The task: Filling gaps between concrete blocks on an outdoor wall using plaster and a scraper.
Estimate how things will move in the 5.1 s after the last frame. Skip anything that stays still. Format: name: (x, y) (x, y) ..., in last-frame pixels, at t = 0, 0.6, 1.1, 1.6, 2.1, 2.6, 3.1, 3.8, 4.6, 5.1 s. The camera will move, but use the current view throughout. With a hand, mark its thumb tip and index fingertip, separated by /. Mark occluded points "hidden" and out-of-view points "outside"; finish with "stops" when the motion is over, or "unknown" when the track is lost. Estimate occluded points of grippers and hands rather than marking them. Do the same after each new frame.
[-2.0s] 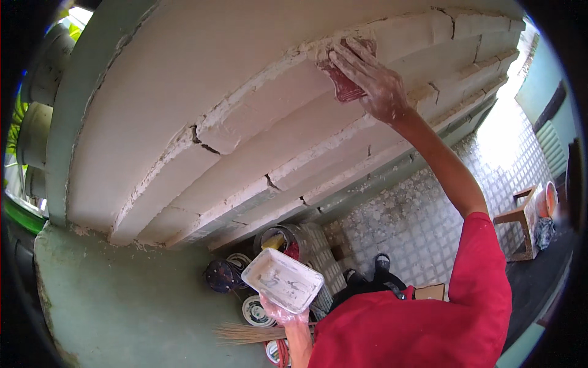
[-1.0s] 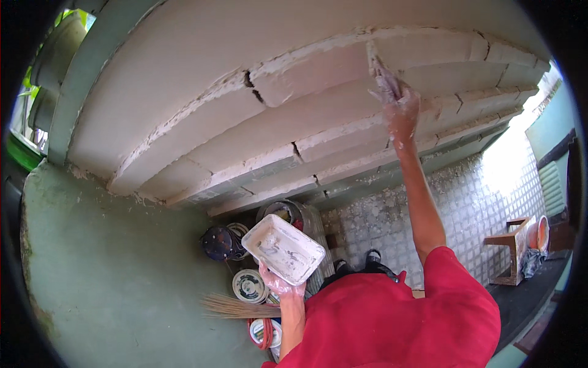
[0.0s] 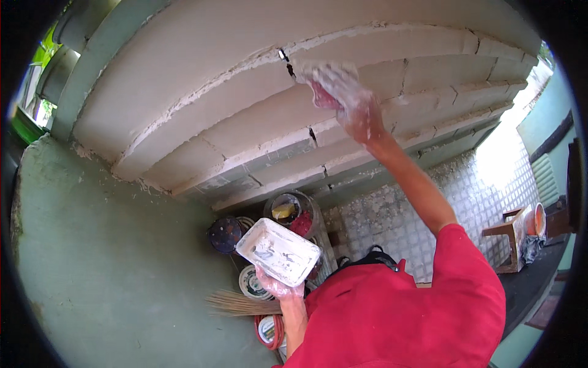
white plastic plaster tub: (278, 251) (288, 238) (299, 240) (304, 243) (336, 224) (350, 206) (347, 209) (343, 213) (323, 229) (324, 229)
red plastic scraper: (327, 85) (391, 86) (338, 77) (340, 108) (444, 50) (450, 68) (453, 70) (439, 57) (426, 63) (441, 49)
left hand: (254, 266)/(261, 241) (262, 251)/(273, 226) (274, 255)/(282, 230) (282, 260)/(285, 231) (315, 240)/(318, 215) (331, 219)/(332, 197) unknown
right hand: (335, 96)/(313, 73) (388, 98)/(385, 90) (342, 91)/(341, 68) (349, 117)/(337, 96) (440, 61)/(439, 41) (449, 77)/(449, 58) (454, 79)/(453, 60) (439, 62)/(437, 51) (432, 68)/(424, 57) (441, 50)/(437, 41)

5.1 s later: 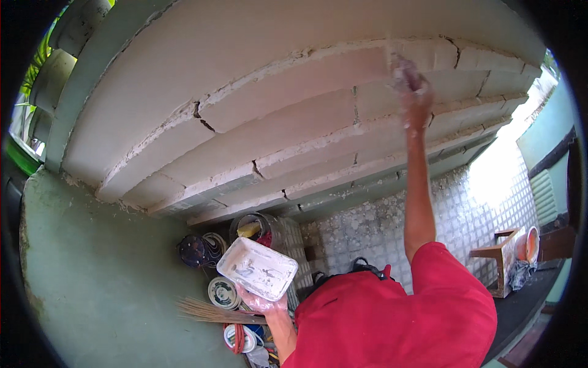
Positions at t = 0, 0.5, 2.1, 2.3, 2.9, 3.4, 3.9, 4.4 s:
white plastic plaster tub: (254, 263) (254, 263) (252, 271) (256, 264) (315, 246) (328, 236) hidden hidden
red plastic scraper: (400, 70) (335, 108) (308, 124) (389, 111) (438, 71) (441, 60) (450, 69) (421, 82)
right hand: (399, 71)/(397, 60) (350, 123)/(339, 100) (323, 135)/(313, 111) (397, 127)/(391, 102) (436, 85)/(432, 64) (444, 82)/(439, 56) (448, 79)/(447, 64) (430, 90)/(426, 75)

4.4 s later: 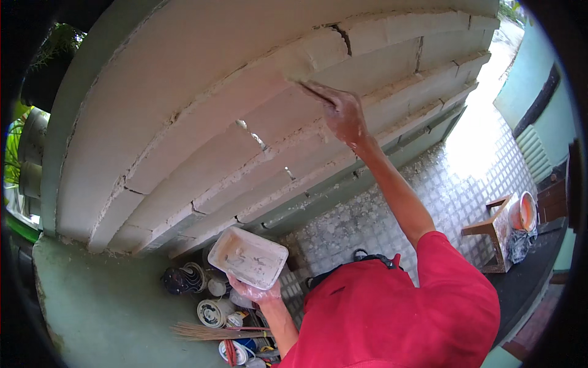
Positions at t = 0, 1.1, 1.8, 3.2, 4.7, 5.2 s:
white plastic plaster tub: hidden (240, 273) (240, 274) (234, 277) (272, 251) (304, 233)
red plastic scraper: (311, 91) (312, 79) (333, 76) (349, 66) (379, 49) (388, 42)
right hand: (325, 96)/(315, 81) (326, 88)/(306, 69) (343, 89)/(318, 75) (340, 74)/(336, 62) (389, 63)/(370, 45) (393, 57)/(378, 38)

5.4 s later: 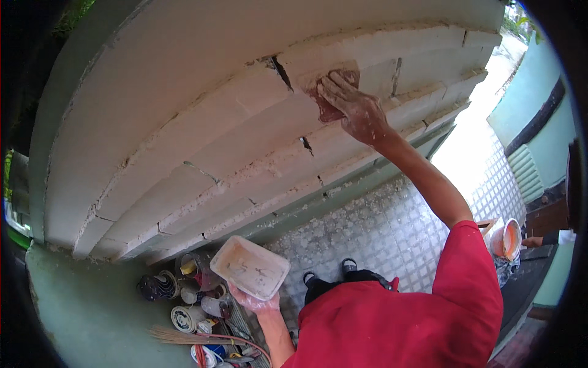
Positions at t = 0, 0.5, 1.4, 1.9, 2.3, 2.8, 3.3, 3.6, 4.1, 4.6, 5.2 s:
white plastic plaster tub: (250, 268) (247, 269) (239, 277) (241, 280) (242, 282) (234, 272) (278, 277) (284, 268) (292, 271) (295, 272) (301, 247)
red plastic scraper: (334, 92) (351, 78) (292, 98) (294, 93) (392, 106) (408, 100) (366, 61) (374, 85) (373, 91) (382, 61) (362, 157)
left hand: (227, 284)/(232, 258) (224, 287)/(227, 260) (218, 297)/(219, 269) unknown
right hand: (346, 102)/(322, 85) (350, 88)/(348, 70) (307, 104)/(296, 85) (311, 103)/(301, 87) (403, 109)/(401, 105) (407, 101)/(407, 91) (367, 74)/(359, 54) (376, 93)/(368, 74) (378, 95)/(367, 78) (384, 69)/(378, 53) (365, 165)/(356, 162)

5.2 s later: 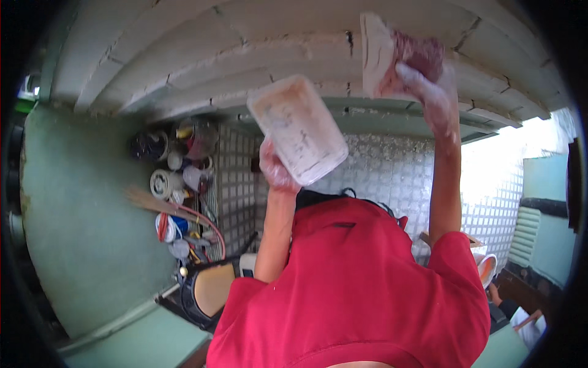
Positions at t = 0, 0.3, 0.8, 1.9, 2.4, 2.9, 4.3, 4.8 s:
white plastic plaster tub: (298, 130) (308, 139) (325, 153) (320, 155) (305, 158) (292, 163) (288, 158) (282, 164)
red plastic scraper: (401, 60) (360, 118) (347, 147) (360, 159) (483, 49) (476, 29) (454, 7) (480, 21)
left hand: (262, 142)/(282, 119) (285, 151)/(301, 127) (328, 168)/(329, 138) (298, 152)/(316, 142) (276, 158)/(297, 138) (265, 163)/(279, 143) (258, 159)/(275, 140) (253, 164)/(268, 144)
right hand: (401, 66)/(392, 64) (362, 126)/(364, 122) (346, 145)/(353, 136) (372, 159)/(360, 148) (477, 61)/(477, 54) (463, 36)/(472, 21) (460, 24)/(458, 14) (468, 29)/(475, 13)

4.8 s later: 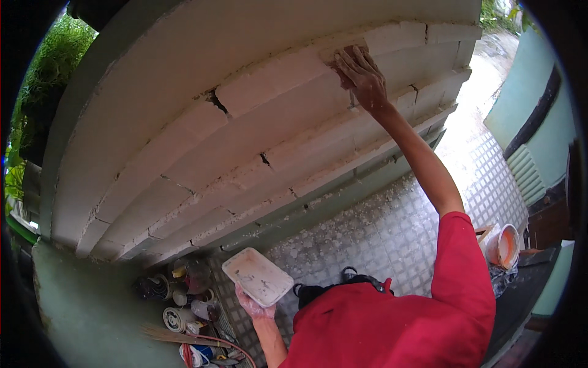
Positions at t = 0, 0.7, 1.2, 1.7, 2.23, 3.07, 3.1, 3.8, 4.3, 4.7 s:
red plastic scraper: (346, 61) (369, 67) (378, 67) (354, 57) (337, 66) (363, 72) (366, 69) (334, 67) (364, 97) (372, 59)
right hand: (343, 77)/(337, 59) (366, 72)/(360, 57) (377, 75)/(375, 61) (359, 65)/(356, 59) (346, 77)/(342, 69) (350, 87)/(343, 70) (353, 82)/(348, 65) (332, 80)/(325, 64) (363, 99)/(360, 87) (370, 69)/(366, 58)

